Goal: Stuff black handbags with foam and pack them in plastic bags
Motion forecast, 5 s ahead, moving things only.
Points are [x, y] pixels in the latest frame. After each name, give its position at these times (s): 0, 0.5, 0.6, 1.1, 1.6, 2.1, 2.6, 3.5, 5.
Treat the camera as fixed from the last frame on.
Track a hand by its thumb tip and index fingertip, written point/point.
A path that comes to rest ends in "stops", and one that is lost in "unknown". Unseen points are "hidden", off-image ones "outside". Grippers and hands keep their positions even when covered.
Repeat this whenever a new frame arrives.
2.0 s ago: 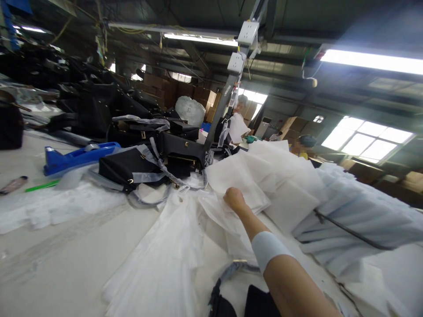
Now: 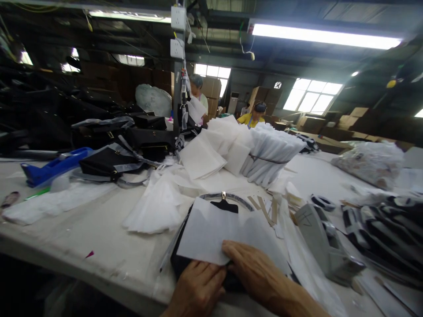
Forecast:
thin white foam sheet: [228, 236] [229, 239] [229, 238] [230, 237] [232, 239] [231, 236] [229, 238] [228, 241] [226, 246]
left hand: [223, 282]/[228, 273] [212, 289]/[221, 278] [212, 293]/[221, 280] [208, 263]/[216, 259] [211, 275]/[220, 262] [212, 272]/[221, 261] [213, 276]/[221, 265] [228, 275]/[230, 266] [219, 236]/[221, 237]
right hand: [234, 268]/[222, 254] [226, 306]/[213, 258] [226, 308]/[213, 260] [233, 295]/[223, 251] [232, 301]/[222, 253] [229, 292]/[225, 249] [231, 301]/[226, 247] [228, 299]/[224, 249] [223, 239]/[225, 234]

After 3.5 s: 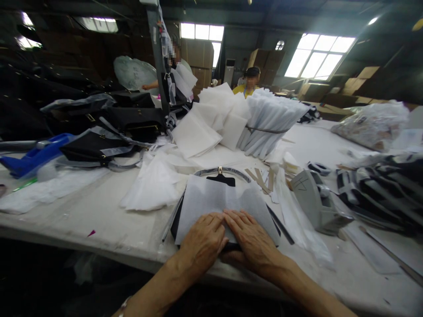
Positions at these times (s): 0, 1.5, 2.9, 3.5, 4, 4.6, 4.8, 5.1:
thin white foam sheet: [225, 210] [223, 214] [224, 219] [223, 219] [224, 218] [231, 212] stops
left hand: [225, 238]/[226, 230] [216, 206]/[217, 207] [225, 203]/[212, 199] [226, 208]/[216, 193] [230, 211]/[217, 200] [232, 215]/[219, 202] stops
right hand: [226, 256]/[221, 217] [220, 208]/[222, 204] [229, 196]/[236, 201] [229, 194]/[238, 199] [231, 194]/[240, 196] [227, 182]/[232, 171] [218, 179]/[225, 178] [220, 181]/[226, 173]

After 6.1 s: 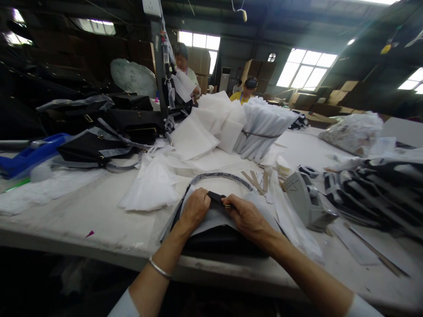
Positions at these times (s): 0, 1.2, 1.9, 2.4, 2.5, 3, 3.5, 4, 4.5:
thin white foam sheet: [218, 217] [218, 225] [218, 225] [217, 227] [217, 228] [217, 226] [217, 224] [216, 218] [218, 217]
left hand: [205, 195]/[209, 200] [226, 247]/[229, 241] [219, 253]/[229, 242] [219, 253]/[230, 241] [220, 252]/[231, 237] [219, 246]/[228, 233] [215, 249]/[227, 232] [212, 247]/[226, 222] [195, 232]/[211, 216]
right hand: [228, 207]/[223, 207] [228, 226]/[221, 221] [225, 229]/[220, 225] [225, 232]/[221, 228] [226, 231]/[220, 227] [224, 226]/[224, 230] [223, 225]/[225, 229] [227, 234]/[223, 217] [251, 228]/[234, 216]

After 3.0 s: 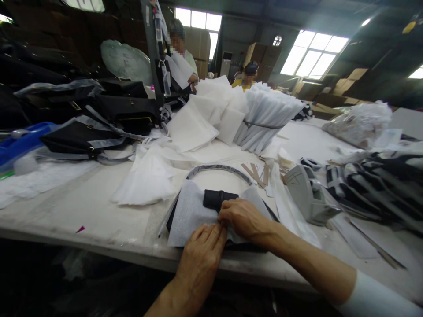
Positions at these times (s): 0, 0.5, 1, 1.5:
black handbag with gold clasp: [220, 219] [220, 219] [219, 215] [217, 210]
thin white foam sheet: [215, 218] [215, 217] [215, 211] [217, 210]
left hand: [218, 242]/[227, 228] [212, 244]/[226, 226] [210, 242]/[225, 217] [193, 226]/[209, 211]
right hand: [223, 220]/[223, 224] [222, 219]/[224, 224] [225, 230]/[222, 212] [250, 222]/[234, 210]

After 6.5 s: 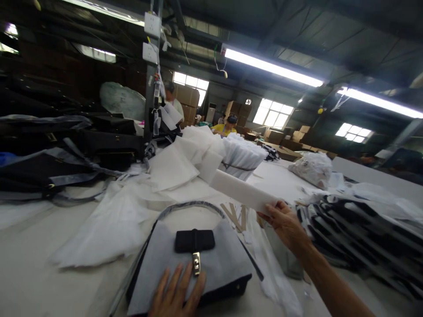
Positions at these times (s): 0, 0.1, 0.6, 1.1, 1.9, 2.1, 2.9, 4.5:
folded white foam strip: [243, 191] [223, 208] [190, 261] [195, 237] [194, 270] stops
right hand: [268, 205]/[270, 201] [249, 216]/[252, 210] [226, 276]/[209, 261] [216, 264]/[204, 239] [214, 286]/[193, 274] [216, 287]/[193, 273] [209, 305]/[198, 273] [224, 291]/[219, 297]

